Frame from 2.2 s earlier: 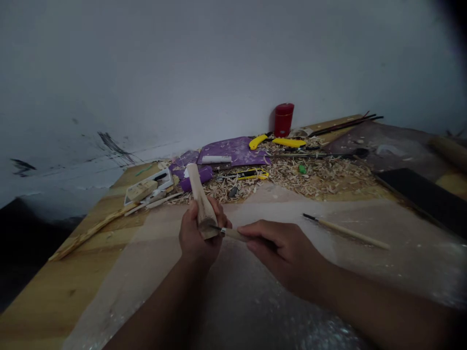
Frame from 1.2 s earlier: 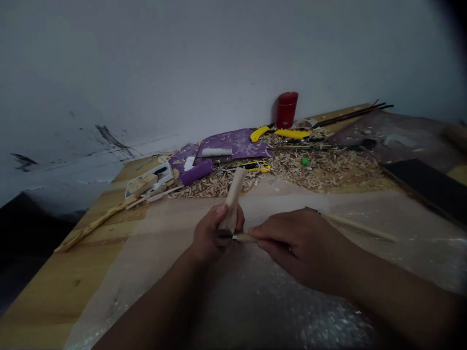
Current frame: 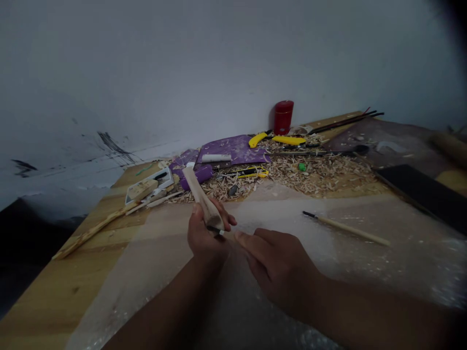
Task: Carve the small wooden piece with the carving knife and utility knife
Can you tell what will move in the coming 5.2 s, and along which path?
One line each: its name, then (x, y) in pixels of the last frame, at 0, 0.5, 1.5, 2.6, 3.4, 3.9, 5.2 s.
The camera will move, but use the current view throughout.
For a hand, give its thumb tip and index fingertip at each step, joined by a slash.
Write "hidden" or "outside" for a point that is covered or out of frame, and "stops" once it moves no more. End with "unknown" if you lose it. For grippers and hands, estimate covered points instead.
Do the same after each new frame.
small carved wooden piece: (204, 202) (207, 199) (219, 205) (223, 200) (225, 203) stops
wooden-handled carving knife: (232, 237) (240, 227) (249, 210) (253, 204) stops
left hand: (198, 204)/(220, 214) (202, 197)/(217, 207) (233, 205)/(232, 207) (234, 207)/(232, 205) (236, 208)/(232, 211) (238, 208)/(233, 211) (238, 212)/(233, 216)
right hand: (252, 251)/(236, 241) (254, 235)/(243, 230) (256, 218)/(244, 209) (268, 211)/(255, 200) (268, 216)/(254, 206) (265, 218)/(253, 208) (272, 220)/(257, 209)

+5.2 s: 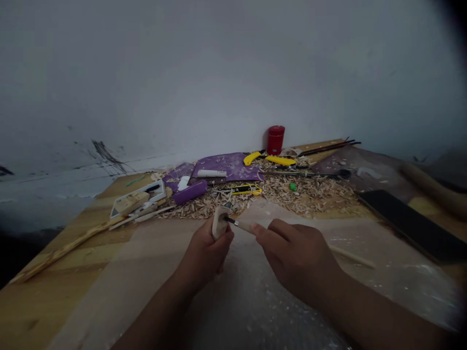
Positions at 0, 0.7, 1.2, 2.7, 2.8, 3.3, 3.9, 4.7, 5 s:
small carved wooden piece: (220, 224) (218, 226) (218, 229) (213, 229) (216, 229) (222, 233) (216, 229) stops
wooden-handled carving knife: (247, 227) (243, 230) (246, 227) (246, 228) (245, 229) (247, 232) (248, 228) (239, 237) (237, 238)
left hand: (232, 231)/(227, 236) (235, 234)/(227, 236) (234, 239)/(226, 243) (231, 233)/(228, 237) (232, 238)/(229, 240) (241, 239)/(235, 248) (234, 235)/(232, 237) (236, 229)/(230, 233) (236, 229)/(230, 233)
right hand: (266, 242)/(251, 229) (260, 243)/(249, 233) (262, 237)/(250, 231) (264, 239)/(248, 229) (265, 240)/(248, 230) (265, 245)/(248, 236) (266, 237)/(249, 229) (259, 250)/(238, 243) (256, 263)/(240, 239)

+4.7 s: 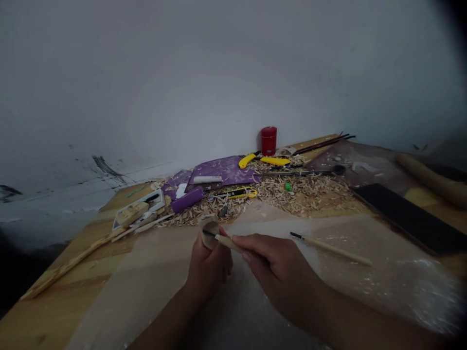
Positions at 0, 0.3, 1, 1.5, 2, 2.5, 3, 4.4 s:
small carved wooden piece: (209, 236) (209, 237) (213, 238) (216, 242) (221, 244) (229, 252) (229, 229) (212, 229)
wooden-handled carving knife: (228, 243) (227, 244) (237, 236) (239, 236) (245, 238) (253, 220) (256, 210) (231, 268)
left hand: (228, 234)/(223, 239) (228, 235)/(223, 239) (230, 240)/(226, 250) (232, 248)/(230, 250) (236, 255)/(231, 258) (243, 257)/(242, 253) (211, 250)/(231, 226) (210, 232)/(218, 250)
right hand: (248, 255)/(228, 249) (246, 268)/(230, 245) (255, 251)/(239, 239) (256, 248)/(239, 244) (262, 244)/(246, 245) (252, 233)/(248, 229) (250, 223)/(250, 223) (253, 275)/(229, 268)

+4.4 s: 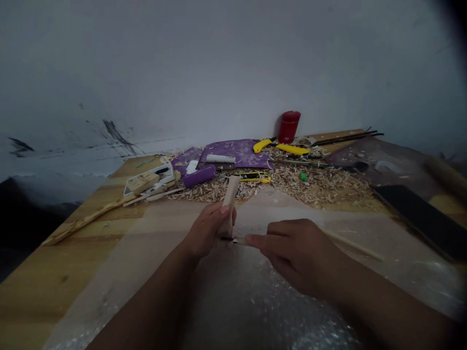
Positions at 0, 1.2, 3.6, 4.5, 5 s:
small carved wooden piece: (229, 204) (218, 197) (221, 204) (225, 206) (221, 202)
wooden-handled carving knife: (246, 242) (241, 232) (243, 239) (239, 245) (238, 243)
left hand: (229, 206)/(233, 225) (216, 198)/(223, 215) (218, 202)/(228, 222) (222, 204)/(229, 223) (219, 200)/(225, 216)
right hand: (268, 252)/(245, 242) (259, 241)/(242, 232) (263, 245)/(246, 239) (258, 254)/(244, 250) (255, 254)/(240, 247)

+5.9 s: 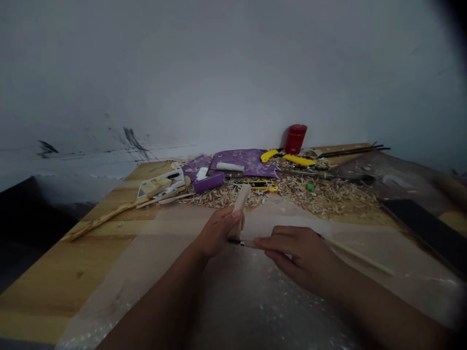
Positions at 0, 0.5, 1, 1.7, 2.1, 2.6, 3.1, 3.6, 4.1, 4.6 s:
small carved wooden piece: (239, 210) (244, 214) (233, 206) (234, 208) (244, 212) (229, 202) (222, 205) (243, 211) (236, 202) (232, 203)
wooden-handled carving knife: (252, 244) (251, 250) (248, 244) (254, 242) (252, 247) (247, 241) (258, 228) (255, 245) (253, 240) (254, 237)
left hand: (239, 212)/(240, 229) (244, 216)/(243, 235) (233, 204)/(238, 219) (234, 206)/(238, 222) (246, 216)/(244, 232) (229, 201)/(235, 216) (222, 197)/(232, 211) (247, 213)/(243, 229) (239, 203)/(238, 220) (233, 203)/(236, 219)
right hand: (271, 250)/(252, 244) (268, 258)/(252, 254) (264, 257)/(249, 246) (270, 248)/(255, 243) (270, 254)/(255, 253) (263, 255)/(249, 244) (273, 239)/(260, 228) (272, 254)/(261, 250) (266, 249)/(255, 243) (270, 244)/(260, 238)

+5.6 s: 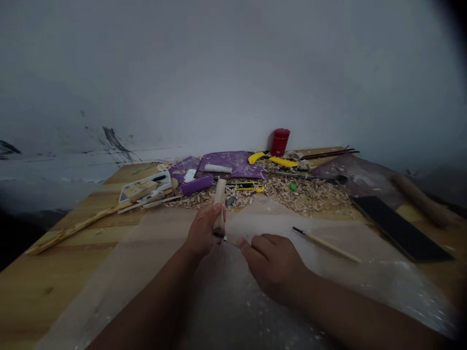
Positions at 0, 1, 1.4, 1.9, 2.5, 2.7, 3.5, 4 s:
small carved wooden piece: (220, 206) (213, 206) (228, 213) (224, 212) (207, 204) (204, 205) (216, 202) (221, 209)
left hand: (220, 204)/(223, 221) (213, 203)/(222, 216) (229, 212)/(229, 231) (225, 208)/(230, 227) (205, 202)/(217, 213) (200, 200)/(213, 210) (218, 203)/(222, 215) (222, 203)/(226, 220)
right hand: (246, 254)/(240, 247) (253, 241)/(244, 236) (254, 251)/(245, 250) (249, 255)/(242, 253) (244, 251)/(236, 243) (244, 249)/(235, 239) (255, 244)/(240, 235) (252, 246)/(243, 239)

